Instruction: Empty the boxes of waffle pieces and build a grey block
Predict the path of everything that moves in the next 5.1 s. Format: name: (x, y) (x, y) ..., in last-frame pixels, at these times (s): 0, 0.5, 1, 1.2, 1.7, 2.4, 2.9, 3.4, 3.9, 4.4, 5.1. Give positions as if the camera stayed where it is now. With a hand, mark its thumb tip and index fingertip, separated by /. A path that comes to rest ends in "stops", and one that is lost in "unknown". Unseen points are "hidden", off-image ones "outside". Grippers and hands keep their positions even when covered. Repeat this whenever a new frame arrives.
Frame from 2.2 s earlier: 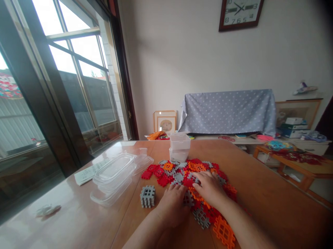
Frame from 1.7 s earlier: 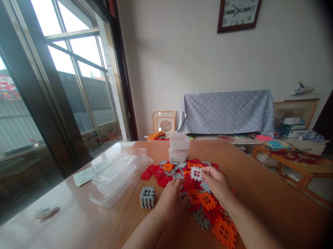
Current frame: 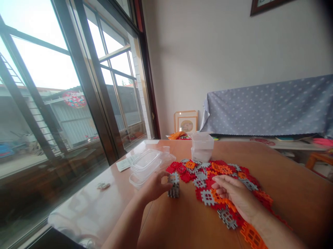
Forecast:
grey waffle piece with window holes: (208, 198) (208, 198) (208, 198) (208, 197) (206, 192) (172, 182) stops
left hand: (170, 185)/(171, 176) (168, 192)/(170, 178) (193, 194)/(198, 183) (207, 206)/(209, 193) (204, 201)/(206, 190) (167, 186)/(173, 180) (168, 195)/(172, 176) (168, 195)/(173, 178) (170, 184)/(175, 169) (200, 190)/(204, 182) (200, 184)/(201, 177)
right hand: (216, 178)/(214, 181) (217, 178)/(215, 182) (213, 201)/(208, 185) (214, 202)/(209, 189) (216, 200)/(212, 186) (215, 188)/(213, 181) (216, 187)/(213, 181) (216, 188)/(212, 181) (224, 181)/(220, 175) (242, 178)/(244, 171) (225, 183)/(223, 175)

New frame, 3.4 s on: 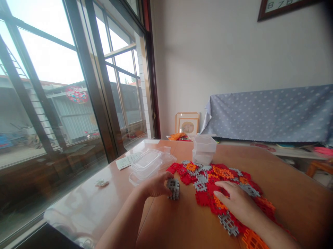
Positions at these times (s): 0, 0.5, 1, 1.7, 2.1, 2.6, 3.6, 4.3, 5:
grey waffle piece with window holes: hidden hidden hidden (230, 186) (223, 178) (212, 181) (186, 166) (174, 181) (173, 183)
left hand: (169, 196)/(174, 179) (172, 185)/(177, 170) (202, 193)/(206, 185) (201, 187)/(202, 180) (205, 179)/(203, 174) (207, 178)/(204, 175) (185, 175)/(182, 165) (171, 189)/(169, 179) (170, 190)/(168, 179)
right hand: (218, 192)/(214, 185) (226, 185)/(222, 179) (244, 183)/(246, 176) (227, 187)/(225, 179) (224, 180)/(220, 176) (221, 183)/(218, 184) (223, 180)/(220, 183) stops

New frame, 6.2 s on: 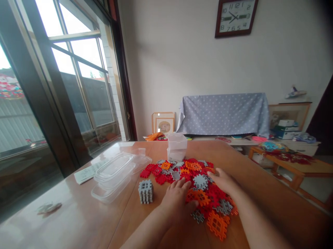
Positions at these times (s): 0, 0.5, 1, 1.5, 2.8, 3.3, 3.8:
solid grey waffle piece: (201, 182) (201, 182) (195, 176) (193, 173) (209, 210) stops
orange waffle piece: (201, 198) (201, 198) (201, 198) (201, 198) (201, 185) (203, 171) (202, 173)
left hand: (200, 207)/(193, 184) (202, 205)/(196, 185) (203, 207)/(194, 183) (197, 202)/(191, 183) (191, 201)/(187, 185) (187, 193)/(186, 187) (191, 198)/(189, 186)
right hand: (209, 172)/(213, 168) (204, 171)/(205, 168) (199, 181)/(197, 167) (198, 167)/(198, 163) (202, 188)/(197, 173) (205, 170)/(205, 164) (204, 169)/(205, 164)

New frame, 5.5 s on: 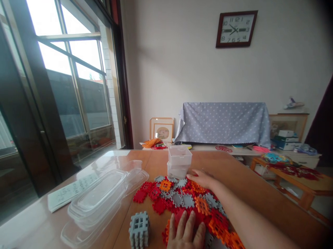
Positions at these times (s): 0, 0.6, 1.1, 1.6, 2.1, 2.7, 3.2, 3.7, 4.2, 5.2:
grey waffle piece with window holes: hidden hidden hidden hidden hidden hidden hidden (198, 184) (201, 192) (195, 214)
left hand: (204, 247)/(205, 225) outside/(203, 222) outside/(189, 206) outside/(201, 213) outside/(204, 218) outside/(198, 208) outside/(203, 227) outside/(205, 230) outside/(206, 234) (192, 222)/(184, 212)

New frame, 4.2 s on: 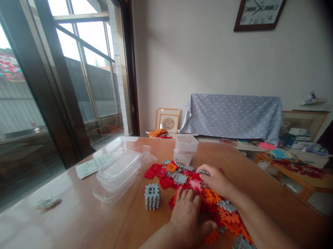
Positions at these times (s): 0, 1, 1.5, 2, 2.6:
grey waffle piece with window holes: (204, 173) (199, 186) (198, 186) (198, 189) (154, 179)
left hand: (218, 228)/(207, 203) (197, 190)/(190, 185) (196, 189)/(191, 182) (194, 200)/(197, 180) (151, 188)/(149, 174)
right hand: (201, 175)/(197, 174) (210, 189)/(203, 174) (204, 197)/(200, 180) (204, 198)/(199, 179) (205, 193)/(202, 175)

